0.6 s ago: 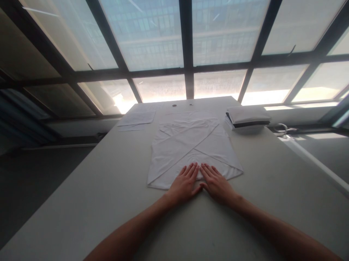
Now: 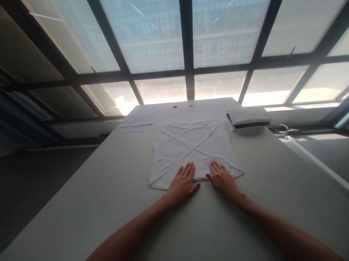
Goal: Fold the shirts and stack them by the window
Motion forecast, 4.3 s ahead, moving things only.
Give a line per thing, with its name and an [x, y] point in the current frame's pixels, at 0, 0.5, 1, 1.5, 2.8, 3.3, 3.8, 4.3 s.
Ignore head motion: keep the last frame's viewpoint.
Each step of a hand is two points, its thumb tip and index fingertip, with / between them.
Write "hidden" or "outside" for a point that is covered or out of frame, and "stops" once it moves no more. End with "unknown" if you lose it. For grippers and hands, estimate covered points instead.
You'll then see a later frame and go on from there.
white shirt: [193, 149] [193, 149] [193, 149] [193, 149] [193, 149] [193, 149] [183, 155] [182, 155]
left hand: [200, 184]/[196, 166] [201, 186]/[202, 170] [201, 186]/[203, 171] [203, 191]/[202, 171] [202, 165]/[202, 154] [201, 160]/[200, 152] stops
right hand: [207, 174]/[208, 164] [207, 177]/[201, 174] [207, 176]/[201, 170] [206, 182]/[201, 168] [225, 174]/[221, 165] [240, 163]/[237, 159] [232, 156]/[232, 158] [229, 155]/[225, 150]

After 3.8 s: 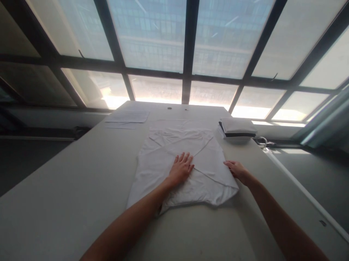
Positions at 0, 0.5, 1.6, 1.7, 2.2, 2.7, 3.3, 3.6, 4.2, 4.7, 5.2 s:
white shirt: [181, 159] [179, 159] [170, 160] [170, 159] [176, 164] [176, 164] [178, 165] [175, 166] stops
left hand: [193, 165]/[193, 157] [193, 165]/[193, 157] [186, 154]/[185, 147] [186, 155]/[186, 148] [186, 159]/[187, 152] [189, 176]/[188, 164] [193, 133]/[193, 135] [191, 128]/[189, 125] [202, 142]/[200, 136] [201, 132]/[200, 128] [204, 141]/[205, 136]
right hand: [223, 163]/[222, 165] [220, 162]/[216, 157] [191, 171]/[189, 167] [189, 171]/[188, 168] [193, 172]/[190, 163] [193, 198]/[190, 180] [193, 202]/[189, 185] [193, 203]/[188, 185] stops

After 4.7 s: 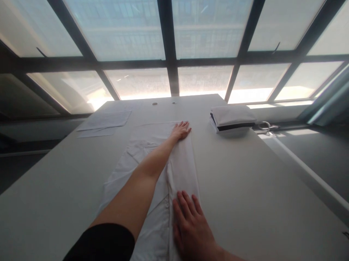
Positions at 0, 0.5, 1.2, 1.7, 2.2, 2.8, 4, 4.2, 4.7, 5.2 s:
left hand: [191, 129]/[189, 123] [194, 140]/[195, 133] [177, 123]/[177, 121] [175, 125]/[177, 123] [176, 123]/[176, 122] [185, 126]/[185, 122] [193, 124]/[191, 120] [193, 144]/[193, 136] unknown

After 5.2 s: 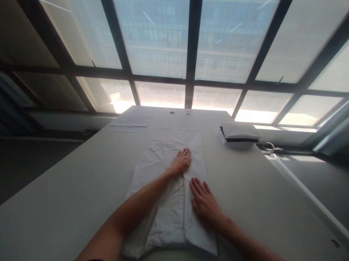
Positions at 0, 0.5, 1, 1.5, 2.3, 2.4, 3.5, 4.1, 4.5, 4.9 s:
white shirt: [171, 175] [171, 175] [171, 175] [171, 175] [171, 175] [171, 175] [171, 175] [173, 177] [174, 176] [183, 176]
left hand: [191, 159]/[192, 152] [188, 159]/[190, 150] [190, 158]/[189, 150] [191, 159]/[189, 151] [189, 158]/[189, 150] [189, 158]/[189, 150] [151, 158]/[150, 152] [141, 177]/[137, 178] [145, 171]/[148, 165] [175, 173]/[179, 159]
right hand: [194, 199]/[190, 183] [191, 156]/[191, 148] [190, 139]/[194, 135] [193, 133]/[198, 130] [184, 200]/[183, 181] [183, 230]/[178, 202] [189, 192]/[187, 178] stops

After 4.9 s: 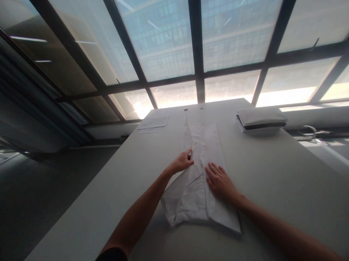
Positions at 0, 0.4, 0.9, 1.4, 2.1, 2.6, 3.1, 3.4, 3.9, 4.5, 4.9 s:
left hand: [193, 162]/[196, 150] [203, 168]/[205, 162] [203, 166]/[204, 163] [201, 187]/[207, 177] [211, 224]/[214, 198] [197, 163]/[197, 153] [188, 139]/[187, 134] [185, 133]/[183, 129] [200, 151]/[203, 142] [206, 159]/[210, 149] [205, 152]/[206, 144]
right hand: [209, 178]/[205, 167] [208, 178]/[205, 167] [207, 181]/[203, 167] [212, 178]/[204, 169] [214, 181]/[208, 169] [219, 185]/[210, 173] [219, 185]/[209, 173] [219, 186]/[209, 173] [219, 185]/[209, 173] [196, 204]/[188, 187] [206, 208]/[194, 189]

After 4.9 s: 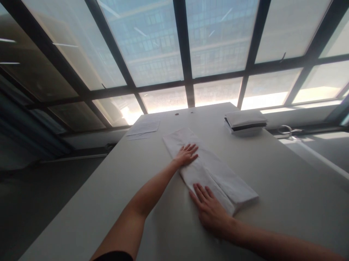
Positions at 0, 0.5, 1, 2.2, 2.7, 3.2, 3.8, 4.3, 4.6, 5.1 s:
left hand: [197, 156]/[198, 147] [206, 162]/[205, 153] [215, 164]/[215, 155] [153, 174]/[152, 167] [182, 170]/[184, 161] [180, 182]/[180, 170] [153, 186]/[143, 178] [213, 171]/[210, 159] stops
right hand: [201, 212]/[189, 194] [239, 175]/[227, 163] [233, 158]/[237, 151] [235, 155]/[235, 149] [227, 159]/[225, 152] [220, 164]/[219, 155] [220, 163]/[220, 155] [238, 156]/[239, 150] [246, 152]/[247, 154] [240, 151]/[239, 153]

